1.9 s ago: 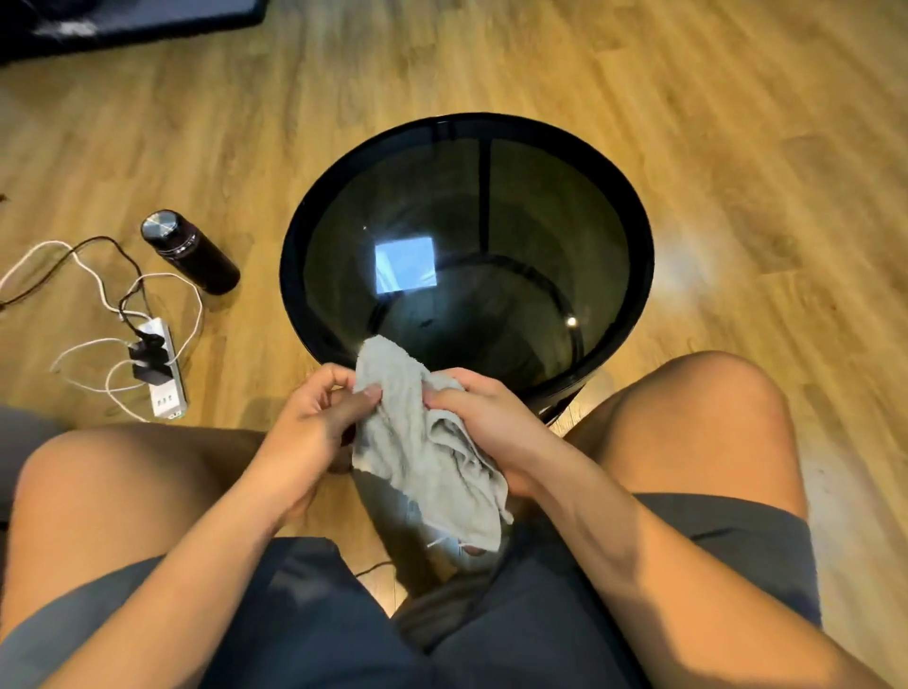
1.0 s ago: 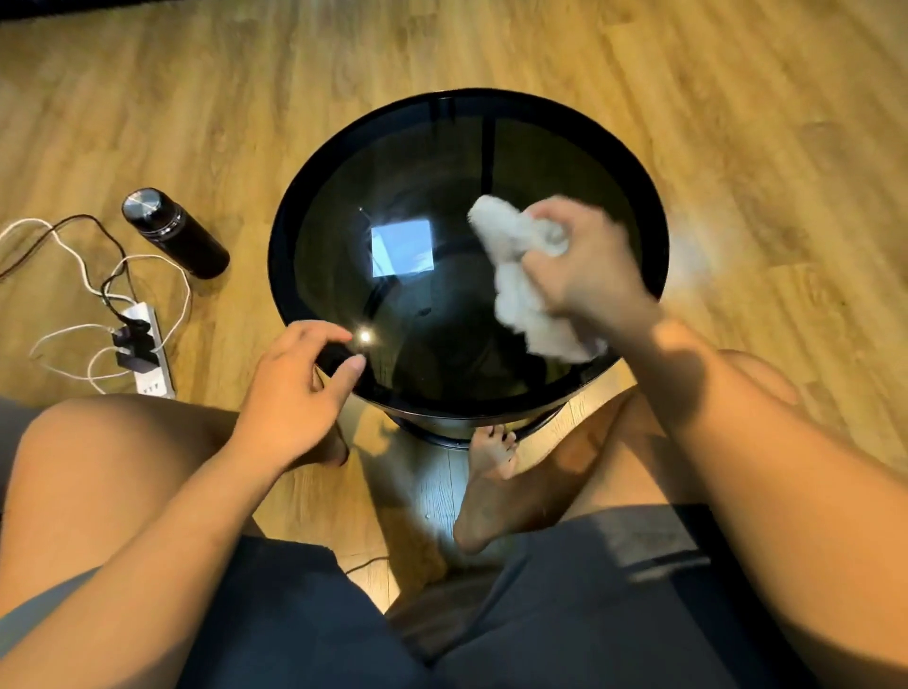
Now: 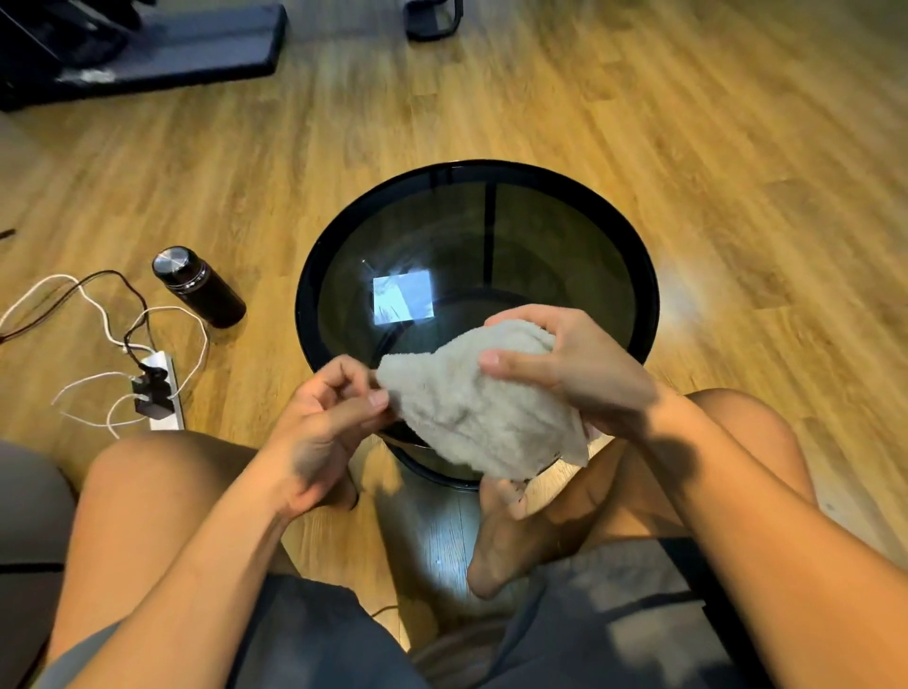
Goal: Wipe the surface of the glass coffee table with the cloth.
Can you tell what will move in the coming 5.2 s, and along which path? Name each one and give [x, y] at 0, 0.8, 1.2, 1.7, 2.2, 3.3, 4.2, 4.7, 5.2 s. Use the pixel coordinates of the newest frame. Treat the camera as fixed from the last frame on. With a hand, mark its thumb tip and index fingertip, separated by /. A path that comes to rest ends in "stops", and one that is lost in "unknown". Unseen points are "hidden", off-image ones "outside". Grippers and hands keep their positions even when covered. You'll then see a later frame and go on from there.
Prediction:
light grey cloth: [482, 402] [461, 389] [416, 393] [355, 248] [376, 279] [424, 203] [480, 176] [518, 273] [548, 310]
left hand: [395, 419]/[384, 393] [404, 383]/[378, 333] [423, 411]/[410, 367] [352, 259]/[341, 231] [398, 314]/[392, 281] [408, 225]/[415, 203] [453, 195]/[459, 182] [491, 291]/[509, 278] [519, 311]/[535, 297]
right hand: [478, 364]/[478, 339] [493, 340]/[501, 293] [441, 417]/[438, 376] [367, 255]/[364, 225] [413, 317]/[409, 289] [434, 208]/[444, 208] [500, 190]/[501, 198] [535, 283]/[536, 283] [569, 312]/[568, 310]

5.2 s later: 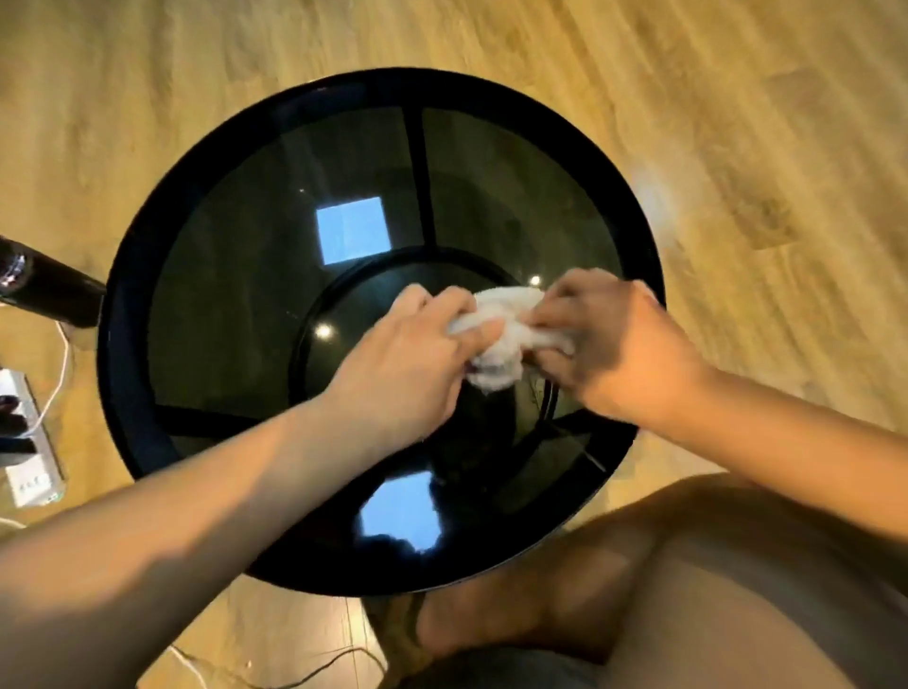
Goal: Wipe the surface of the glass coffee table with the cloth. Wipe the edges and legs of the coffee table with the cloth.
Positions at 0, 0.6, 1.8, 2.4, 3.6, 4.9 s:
light grey cloth: [502, 334] [509, 120] outside outside [85, 279] [127, 384]
left hand: [458, 343]/[483, 312] [481, 149]/[484, 125] outside outside [60, 395]/[17, 358] [166, 464]/[160, 465]
right hand: [535, 338]/[533, 330] [533, 133]/[529, 120] [266, 650]/[240, 628] outside [49, 238]/[74, 244] [111, 430]/[127, 438]

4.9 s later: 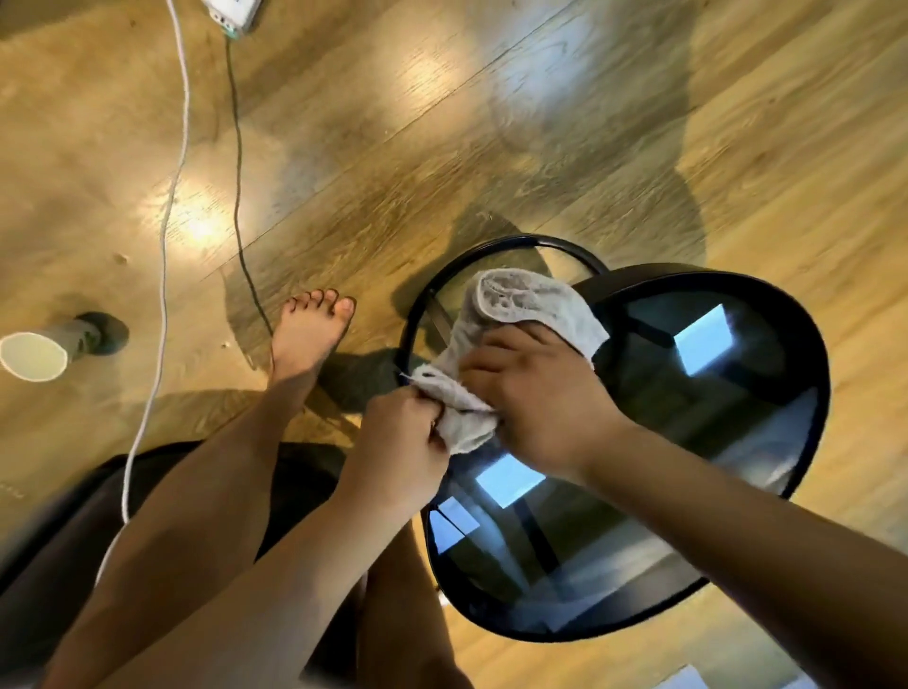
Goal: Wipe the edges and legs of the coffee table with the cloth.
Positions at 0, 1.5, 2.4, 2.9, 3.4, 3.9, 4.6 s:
light grey cloth: [504, 341] [841, 379] [845, 404] [854, 399] [830, 347] [741, 545] [671, 631]
left hand: [459, 431]/[455, 422] [655, 436]/[669, 370] [676, 463]/[717, 410] [675, 464]/[710, 407] [674, 458]/[701, 402] [671, 453]/[698, 398] [671, 453]/[698, 395]
right hand: [487, 419]/[470, 397] [848, 347]/[807, 373] [848, 369]/[818, 375] [842, 405]/[807, 399] [825, 319]/[802, 305] [803, 501]/[775, 526] [717, 629]/[664, 601]

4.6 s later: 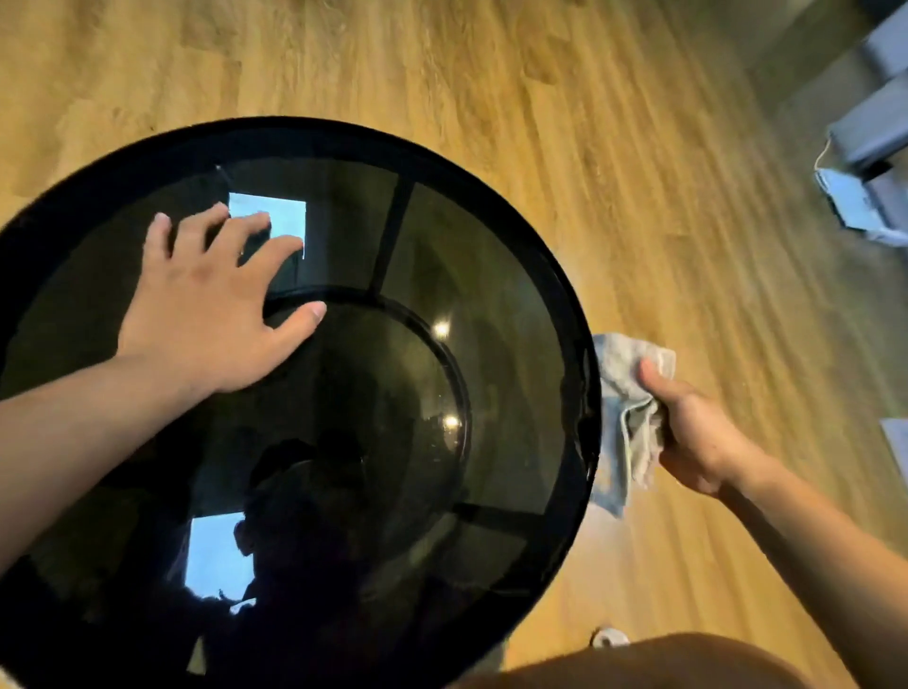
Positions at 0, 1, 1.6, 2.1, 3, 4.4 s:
light grey cloth: [626, 415] [620, 390] [532, 631] [588, 555] [410, 645] outside
left hand: [317, 298]/[283, 243] [318, 296]/[284, 230] [306, 301]/[272, 244] outside outside outside
right hand: [625, 356]/[599, 403] [635, 356]/[584, 356] [556, 606]/[528, 582] [526, 581]/[526, 550] [392, 644]/[440, 629] outside

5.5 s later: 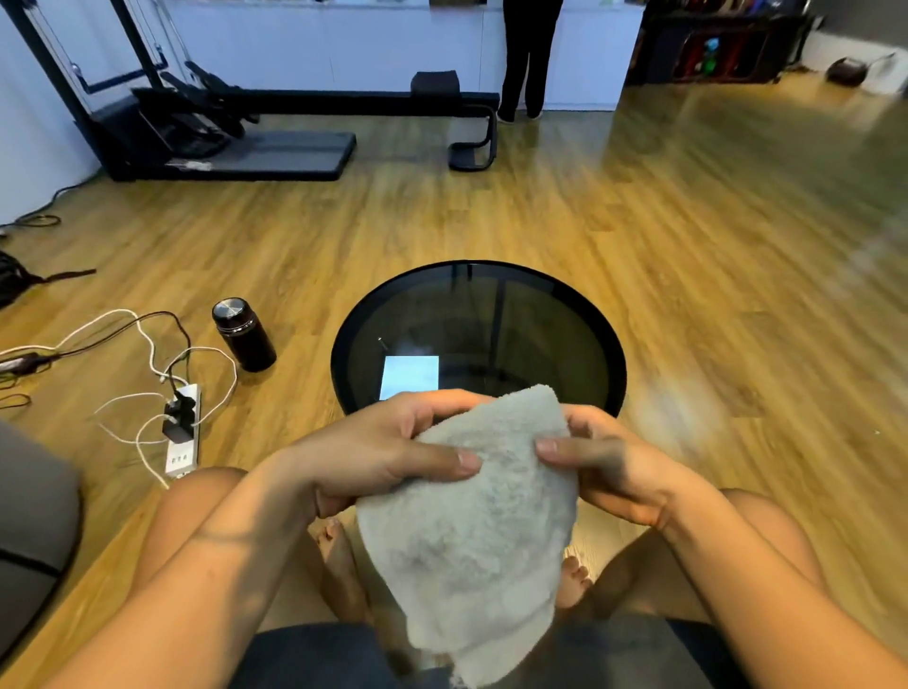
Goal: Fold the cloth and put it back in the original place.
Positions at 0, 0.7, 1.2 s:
light grey cloth: [475, 526] [409, 377] [236, 366]
left hand: [474, 467]/[496, 408] [370, 404]/[361, 347] [173, 375]/[163, 380]
right hand: [532, 441]/[499, 419] [444, 397]/[427, 321] [265, 335]/[285, 331]

